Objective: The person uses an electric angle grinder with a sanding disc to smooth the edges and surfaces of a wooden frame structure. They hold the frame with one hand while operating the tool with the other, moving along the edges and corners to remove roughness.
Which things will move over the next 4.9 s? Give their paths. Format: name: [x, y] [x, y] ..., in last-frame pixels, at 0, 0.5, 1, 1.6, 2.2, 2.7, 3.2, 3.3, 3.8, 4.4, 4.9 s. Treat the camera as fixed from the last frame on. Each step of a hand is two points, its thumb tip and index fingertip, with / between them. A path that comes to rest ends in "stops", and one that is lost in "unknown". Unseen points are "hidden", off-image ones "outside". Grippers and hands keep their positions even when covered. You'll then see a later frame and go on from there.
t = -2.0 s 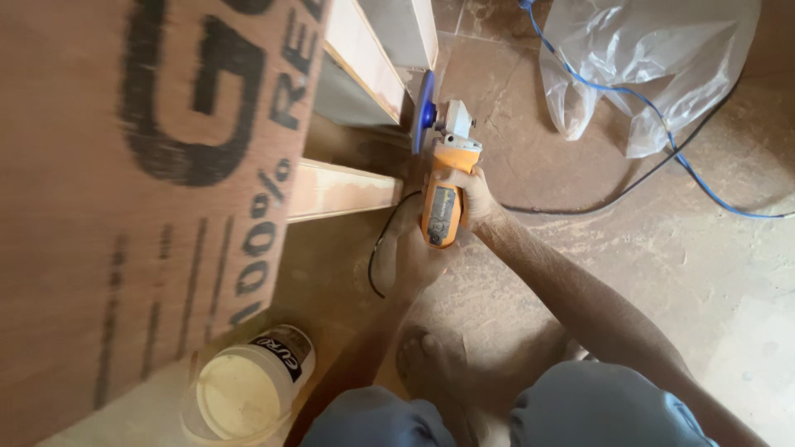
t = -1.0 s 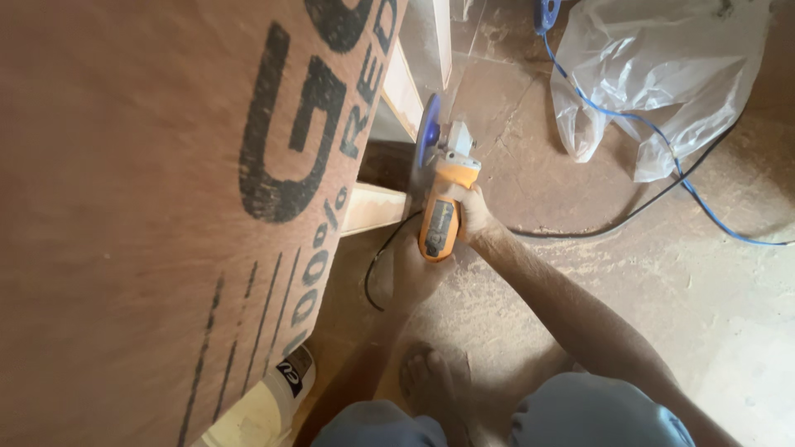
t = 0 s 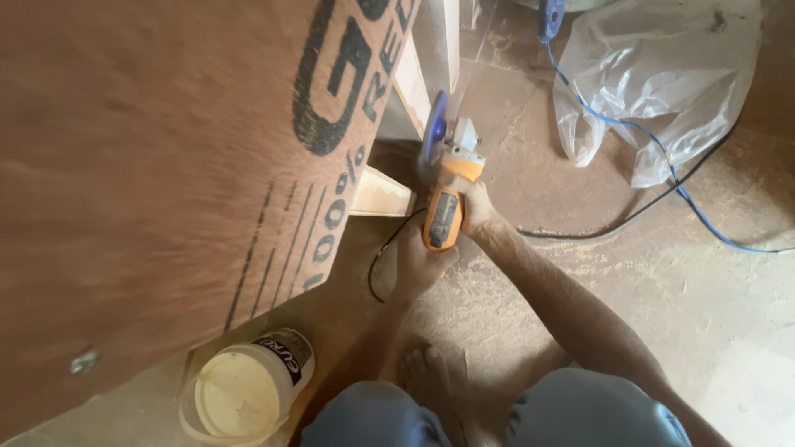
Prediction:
orange angle grinder with blue sanding disc: [452, 185] [449, 182] [453, 186] [459, 173] [597, 216] [593, 214] [622, 203] [632, 203] [687, 200] [777, 177] [784, 193]
left hand: [455, 249]/[444, 235] [452, 253]/[435, 222] [455, 260]/[439, 231] [459, 262]/[444, 228] [535, 310]/[531, 254] [526, 307]/[523, 248] [543, 297]/[540, 241] [546, 298]/[545, 242] [504, 266]/[503, 237] [439, 239]/[432, 232] [446, 214]/[430, 191]
right hand: [448, 182]/[441, 173] [443, 179]/[436, 163] [446, 184]/[438, 170] [448, 173]/[442, 143] [614, 187]/[591, 171] [620, 180]/[596, 166] [635, 173]/[612, 157] [647, 176]/[621, 159] [714, 180]/[678, 155] outside/[787, 137] outside

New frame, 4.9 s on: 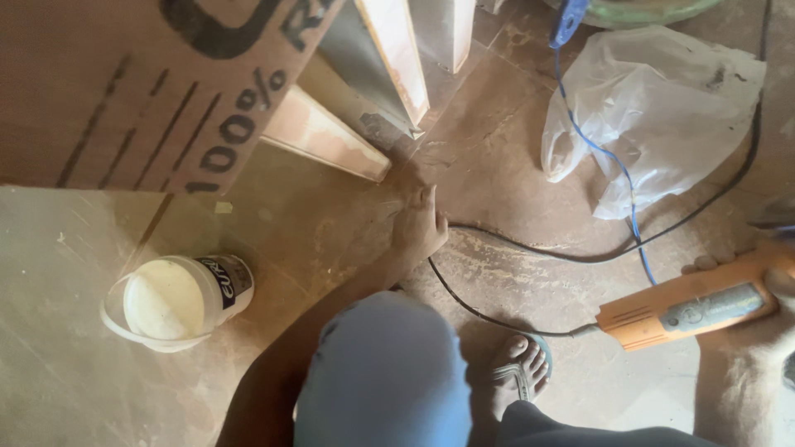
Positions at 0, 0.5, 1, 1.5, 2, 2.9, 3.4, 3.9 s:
orange angle grinder with blue sanding disc: [723, 296] [697, 287] [688, 279] [669, 265] [668, 280] [647, 300] [659, 312] [626, 298]
translucent white plastic bag: [652, 114] [652, 114] [652, 114] [652, 114] [652, 114] [652, 114] [673, 117] [735, 129]
left hand: [438, 215]/[430, 188] [525, 251]/[518, 220] [468, 250]/[467, 228] [421, 217]/[391, 193] [418, 195]/[396, 167] [542, 188]/[531, 152] [665, 146]/[656, 128] [498, 212]/[507, 174]
right hand: [749, 275]/[754, 256] [725, 273]/[714, 252] [701, 268]/[695, 242] [684, 253]/[664, 239] [679, 272]/[663, 257] [665, 291]/[653, 268] [683, 304]/[667, 292] [650, 289]/[639, 272]

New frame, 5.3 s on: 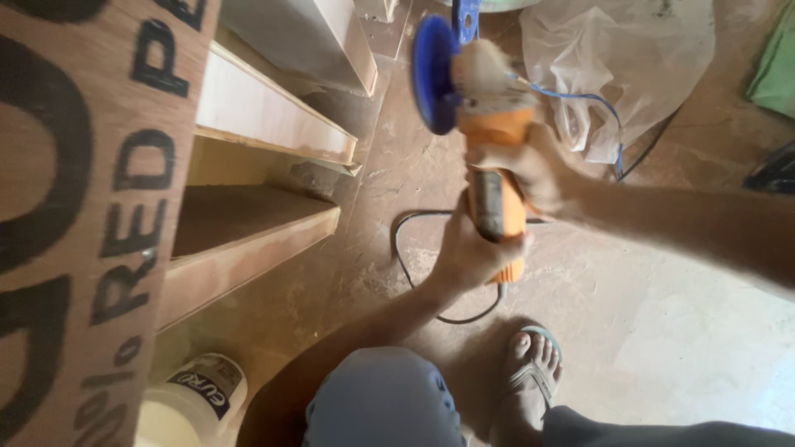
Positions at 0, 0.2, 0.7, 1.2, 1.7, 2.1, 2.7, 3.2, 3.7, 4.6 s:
orange angle grinder with blue sanding disc: [492, 155] [459, 147] [445, 156] [443, 159] [467, 151] [471, 155] [471, 158] [470, 153] [470, 156] [469, 160]
left hand: [526, 241]/[499, 196] [491, 221]/[468, 188] [457, 228]/[427, 206] [476, 221]/[440, 206] [491, 214]/[460, 196] [495, 216]/[469, 200] [494, 215]/[466, 199] [494, 213]/[473, 196] [494, 220]/[474, 210] [492, 217]/[471, 201]
right hand: [478, 161]/[469, 138] [443, 142]/[439, 134] [420, 152]/[426, 145] [417, 150]/[421, 151] [444, 146]/[450, 145] [448, 147]/[453, 147] [447, 149]/[452, 148] [444, 140]/[454, 139] [446, 148]/[454, 146] [444, 154]/[456, 155]

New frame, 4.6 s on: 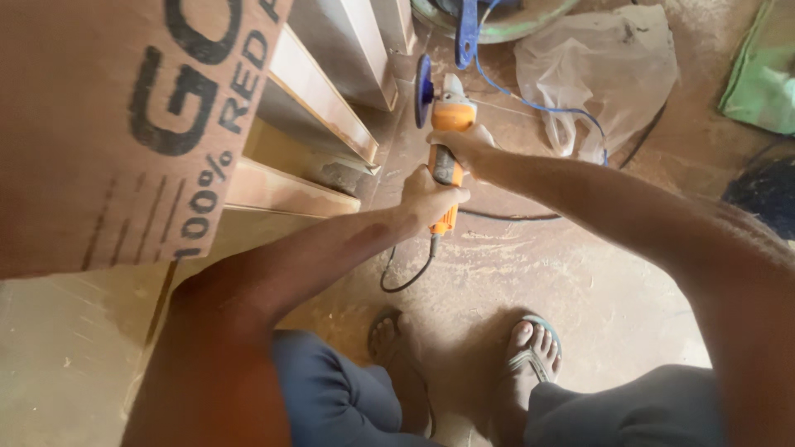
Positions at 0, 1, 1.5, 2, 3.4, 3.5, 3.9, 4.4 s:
orange angle grinder with blue sanding disc: [450, 144] [441, 169] [437, 173] [449, 175] [431, 203] stops
left hand: [466, 194]/[451, 181] [457, 205]/[441, 204] [452, 219]/[438, 217] [455, 227]/[432, 217] [409, 259]/[396, 226] [408, 260]/[395, 227] stops
right hand: [428, 138]/[441, 143] [327, 53]/[347, 20] unknown

